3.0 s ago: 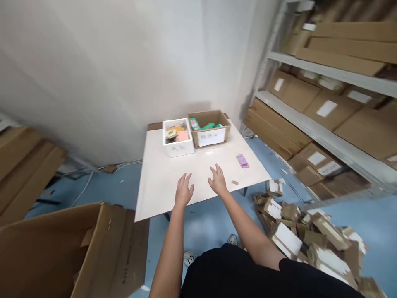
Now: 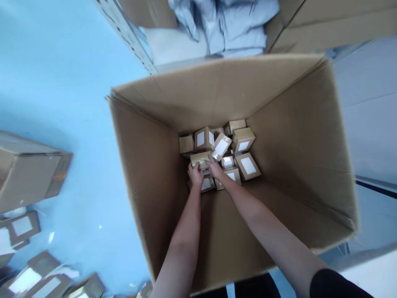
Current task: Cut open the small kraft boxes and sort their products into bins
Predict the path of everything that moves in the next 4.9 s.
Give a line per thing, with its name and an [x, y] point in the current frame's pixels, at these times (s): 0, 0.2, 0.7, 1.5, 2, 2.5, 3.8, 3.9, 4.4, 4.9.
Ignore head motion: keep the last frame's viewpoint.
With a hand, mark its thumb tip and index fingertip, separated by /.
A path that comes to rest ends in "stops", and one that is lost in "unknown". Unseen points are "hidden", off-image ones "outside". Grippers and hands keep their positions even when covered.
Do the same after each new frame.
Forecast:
small taped kraft box with white label: [200, 161] [209, 164] [357, 227] outside outside outside outside outside outside outside
left hand: [201, 171]/[199, 162] [208, 176]/[206, 166] [317, 258]/[334, 233] outside outside outside outside outside outside outside

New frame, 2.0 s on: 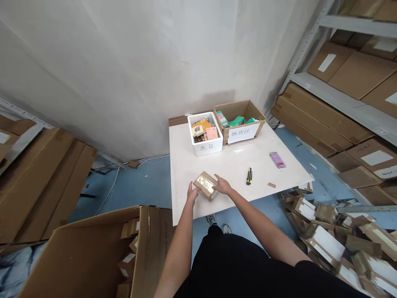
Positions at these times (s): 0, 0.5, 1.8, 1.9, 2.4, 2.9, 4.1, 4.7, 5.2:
yellow and black utility knife: [249, 175] [249, 175] [247, 175] [246, 174] [222, 161] hidden [243, 156] [242, 167] [245, 173]
small taped kraft box with white label: [207, 185] [211, 169] [224, 173] [225, 173] [224, 173] [223, 172] stops
left hand: [201, 186]/[195, 179] [208, 172]/[207, 165] [224, 180]/[215, 167] [225, 181]/[216, 167] [226, 181]/[217, 167] [226, 180]/[218, 167] [230, 174]/[226, 168] [232, 174]/[229, 168] [231, 174]/[229, 168]
right hand: [213, 188]/[213, 174] [219, 174]/[221, 161] [247, 177]/[249, 178] [245, 176]/[247, 175] [225, 167]/[221, 161] [229, 181]/[226, 171] [241, 155]/[241, 158] [240, 165]/[243, 172] [244, 171]/[247, 176]

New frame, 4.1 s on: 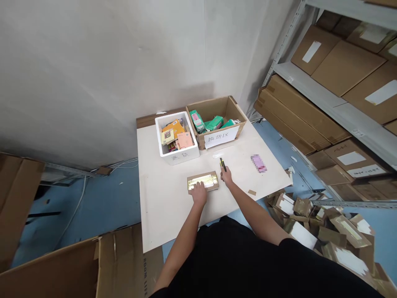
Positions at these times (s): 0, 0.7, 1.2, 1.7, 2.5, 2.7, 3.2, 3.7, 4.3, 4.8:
yellow and black utility knife: [222, 166] [223, 178] [226, 186] [216, 166] [233, 176] [237, 178] [235, 180] [230, 172] [228, 175] [211, 183]
small taped kraft box with white label: [203, 183] [202, 182] [202, 183] [198, 178] [211, 175] [212, 174] [212, 174] [215, 176] [215, 178] [199, 184]
left hand: [207, 189]/[203, 181] [210, 189]/[207, 180] [209, 189]/[207, 181] [199, 188]/[195, 181] [216, 187]/[213, 178] [219, 185]/[220, 174] [221, 182]/[221, 172] [208, 178]/[204, 172] [216, 188]/[210, 181] [198, 197]/[192, 190]
right hand: [220, 167]/[220, 169] [219, 178]/[222, 185] [223, 185]/[227, 190] [208, 174]/[215, 172] unknown

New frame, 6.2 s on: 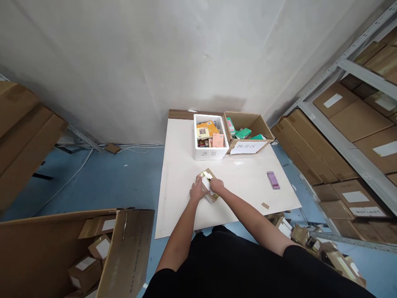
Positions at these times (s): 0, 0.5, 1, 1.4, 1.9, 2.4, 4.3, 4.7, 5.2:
yellow and black utility knife: [226, 192] [230, 195] [232, 185] [228, 192] [230, 191] [230, 187] hidden [232, 184] [229, 190]
left hand: [209, 192]/[201, 177] [210, 189]/[202, 176] [211, 185]/[206, 175] [214, 186]/[213, 176] [213, 186]/[213, 175] [214, 186]/[213, 175] [207, 194]/[213, 181] stops
right hand: [209, 189]/[211, 184] [228, 197]/[230, 198] [232, 179]/[230, 184] [228, 184]/[228, 191] [229, 183]/[228, 190] [228, 182]/[228, 188] unknown

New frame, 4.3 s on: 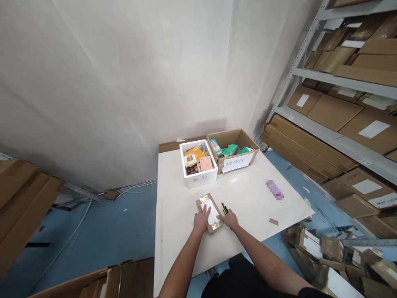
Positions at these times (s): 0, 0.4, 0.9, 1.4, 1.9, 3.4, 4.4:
yellow and black utility knife: hidden [230, 206] [229, 213] [242, 226] [244, 200] [243, 206] [243, 206]
small taped kraft box with white label: [210, 213] [207, 211] [207, 212] [207, 210] [208, 211] [219, 214] [216, 219]
left hand: [206, 224]/[211, 207] [211, 220]/[212, 208] [209, 221]/[212, 210] [207, 214]/[208, 206] [207, 211]/[201, 206] [206, 214]/[207, 217] [217, 237]/[215, 233]

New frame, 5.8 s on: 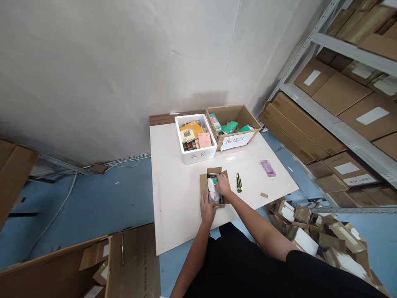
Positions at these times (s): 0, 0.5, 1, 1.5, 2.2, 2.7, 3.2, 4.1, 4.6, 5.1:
small taped kraft box with white label: [213, 188] [214, 188] [210, 188] [189, 187] [178, 191] stops
white plastic padding: [213, 191] [213, 195] [212, 198] [189, 190] [181, 192] stops
green product carton: [215, 181] [215, 185] [210, 184] [208, 176] [215, 184] [216, 181] [216, 182] [216, 181] [222, 183] [222, 183]
white bottle with silver lid: hidden hidden hidden hidden hidden hidden [216, 181] [228, 164] [224, 168] [239, 162]
left hand: [217, 206]/[216, 204] [217, 207]/[216, 206] [213, 206]/[213, 205] [192, 205]/[191, 206] [183, 201]/[185, 198] [217, 189]/[217, 176] [217, 188]/[214, 175] [219, 190]/[212, 173] [230, 171]/[217, 158] [247, 157]/[220, 140]
right hand: [216, 183]/[214, 174] [211, 183]/[214, 180] [210, 183]/[209, 174] [212, 175]/[209, 167] [218, 189]/[214, 183] [218, 173]/[220, 168] [222, 179]/[219, 177] [229, 161]/[229, 154] [228, 170]/[230, 152] [242, 175]/[240, 147]

